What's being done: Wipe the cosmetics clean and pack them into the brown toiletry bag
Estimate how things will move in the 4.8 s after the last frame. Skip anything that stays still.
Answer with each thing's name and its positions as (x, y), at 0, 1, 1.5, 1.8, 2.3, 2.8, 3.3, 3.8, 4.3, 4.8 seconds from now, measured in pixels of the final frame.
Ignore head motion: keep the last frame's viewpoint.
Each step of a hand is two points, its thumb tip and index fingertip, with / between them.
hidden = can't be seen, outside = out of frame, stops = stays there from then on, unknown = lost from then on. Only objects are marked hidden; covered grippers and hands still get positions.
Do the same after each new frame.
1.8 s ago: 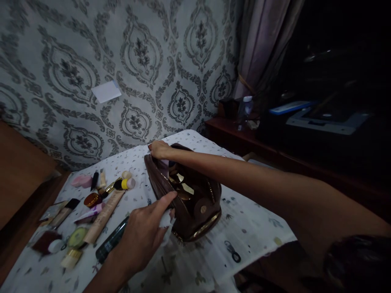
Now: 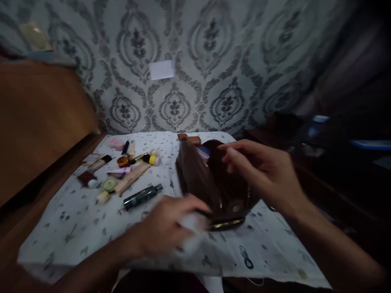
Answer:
white wipe: (192, 230) hidden hidden hidden hidden hidden (127, 185) (120, 190) (141, 202) (132, 197)
small beige tube with silver cap: (132, 149) (132, 149) hidden hidden hidden hidden (145, 166) (143, 175) (150, 186) (141, 210)
dark green bottle: (142, 197) (142, 197) (142, 197) (137, 197) (133, 197) (136, 199) (132, 188) (140, 184) stops
slim black cosmetic tube: (125, 147) (125, 147) hidden hidden hidden hidden (142, 172) (141, 180) (132, 175) (132, 175)
right hand: (224, 149)/(217, 152) (145, 210)/(153, 206) (138, 188)/(139, 193) (141, 193)/(140, 198) (139, 193)/(137, 200) (140, 200)/(141, 190) (146, 193)/(146, 181) (146, 194)/(145, 184) (148, 182)/(146, 185) (133, 196)/(138, 202)

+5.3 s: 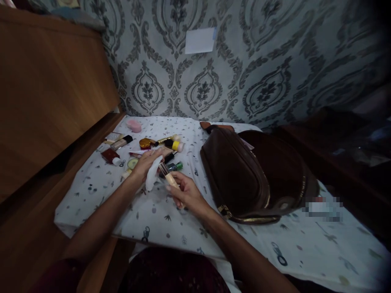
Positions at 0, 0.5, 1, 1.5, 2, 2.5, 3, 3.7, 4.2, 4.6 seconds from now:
white wipe: (152, 174) (169, 170) (160, 168) (155, 172) (157, 168) (153, 165) stops
small beige tube with silver cap: (170, 181) (177, 191) (174, 191) (172, 183) (174, 176) (170, 171) stops
left hand: (165, 146)/(162, 159) (170, 159)/(172, 157) (164, 155)/(159, 170) (159, 151)/(164, 163) (166, 157)/(159, 164) (160, 150)/(157, 157) (159, 149)/(157, 156) stops
right hand: (164, 186)/(165, 179) (172, 178)/(169, 178) (170, 179)/(168, 180) (171, 178)/(166, 180) (169, 180)/(171, 172) (170, 179)/(173, 180) (172, 179)/(175, 176) (175, 175)/(177, 170) (173, 176)/(178, 174) (171, 178)/(176, 173)

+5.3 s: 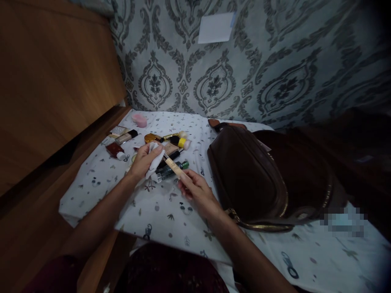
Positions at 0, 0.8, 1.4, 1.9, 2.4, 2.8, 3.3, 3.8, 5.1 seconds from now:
white wipe: (155, 160) (157, 161) (168, 172) (167, 171) (168, 184) (171, 191) (162, 223) (209, 251) hidden
small beige tube with silver cap: (175, 168) (173, 176) (176, 182) (164, 192) (163, 202) (164, 209) (179, 192) (379, 235) hidden
brown toiletry bag: (271, 177) (271, 177) (271, 177) (271, 177) (271, 177) (271, 177) (271, 177) (271, 177) (282, 189)
left hand: (165, 146)/(162, 150) (166, 148)/(162, 155) (176, 157)/(176, 162) (172, 151)/(169, 174) (178, 167)/(172, 176) (180, 171)/(178, 179) (178, 207)/(180, 198) (233, 240)/(216, 241) (234, 209)/(293, 205)
right hand: (178, 174)/(178, 177) (176, 178)/(172, 190) (178, 175)/(172, 189) (170, 183)/(166, 194) (175, 181)/(176, 170) (177, 183)/(179, 173) (188, 178)/(186, 169) outside/(305, 211) (271, 160)/(267, 144)

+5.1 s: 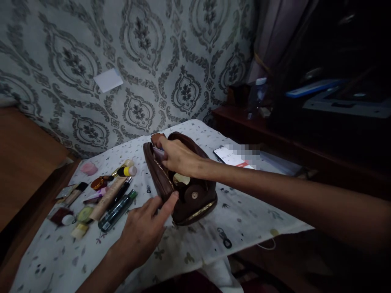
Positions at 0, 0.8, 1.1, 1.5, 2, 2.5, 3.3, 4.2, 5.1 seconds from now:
dark green bottle: (117, 212) (117, 212) (117, 212) (117, 212) (117, 212) (117, 212) (117, 212) (117, 228) (119, 228)
left hand: (152, 218)/(177, 192) (152, 217)/(177, 192) (150, 217)/(176, 191) (151, 218)/(178, 192) (151, 219)/(179, 191) (152, 219)/(178, 191) (125, 222)/(134, 200) (98, 217)/(101, 227) (99, 217)/(105, 221)
right hand: (167, 161)/(156, 153) (166, 158)/(161, 161) (164, 156)/(156, 159) unknown

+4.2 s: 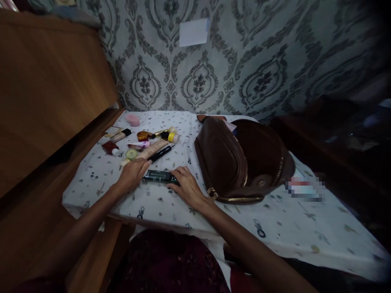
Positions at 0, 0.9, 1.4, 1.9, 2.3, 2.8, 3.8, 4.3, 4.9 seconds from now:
white wipe: hidden hidden (152, 170) (146, 169) (142, 168) (151, 169) (171, 170) (170, 173) (168, 177)
dark green bottle: (160, 177) (161, 177) (162, 174) (160, 173) (159, 172) (155, 169) (154, 165) (162, 171) (174, 177)
left hand: (149, 161)/(146, 170) (148, 162)/(149, 167) (154, 161)/(151, 166) (148, 163)/(147, 167) (142, 161)/(142, 164) (173, 172)/(169, 174) (172, 169)/(170, 171) (148, 155)/(147, 158) (169, 169)/(166, 171)
right hand: (167, 183)/(167, 176) (169, 186)/(167, 178) (171, 182)/(170, 179) (171, 182)/(169, 177) (172, 181)/(170, 177) (172, 180)/(174, 183) (173, 179)/(175, 181) (170, 183)/(172, 177) (168, 180)/(174, 180)

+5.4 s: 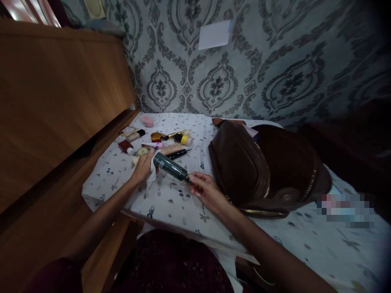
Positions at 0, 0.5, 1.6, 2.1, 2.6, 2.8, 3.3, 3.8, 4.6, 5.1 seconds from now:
white wipe: (152, 168) (157, 169) (155, 169) (172, 190) hidden hidden hidden hidden hidden hidden
dark green bottle: (171, 168) (170, 164) (174, 165) (221, 183) hidden outside (326, 154) (270, 149) (280, 154) (280, 154)
brown toiletry bag: (266, 169) (266, 169) (266, 169) (266, 169) (267, 177) (264, 174) (263, 175) (265, 174) (255, 176) (256, 176)
left hand: (153, 148)/(157, 164) (148, 144)/(160, 150) (158, 149)/(162, 147) (180, 157)/(183, 177) (282, 184)/(281, 175) (268, 184)/(271, 173) (260, 184)/(270, 173) (264, 184)/(273, 174) (263, 185)/(277, 173) (260, 184)/(276, 173)
right hand: (188, 177)/(189, 180) (183, 179)/(184, 180) (187, 181)/(189, 176) (257, 190)/(254, 171) unknown

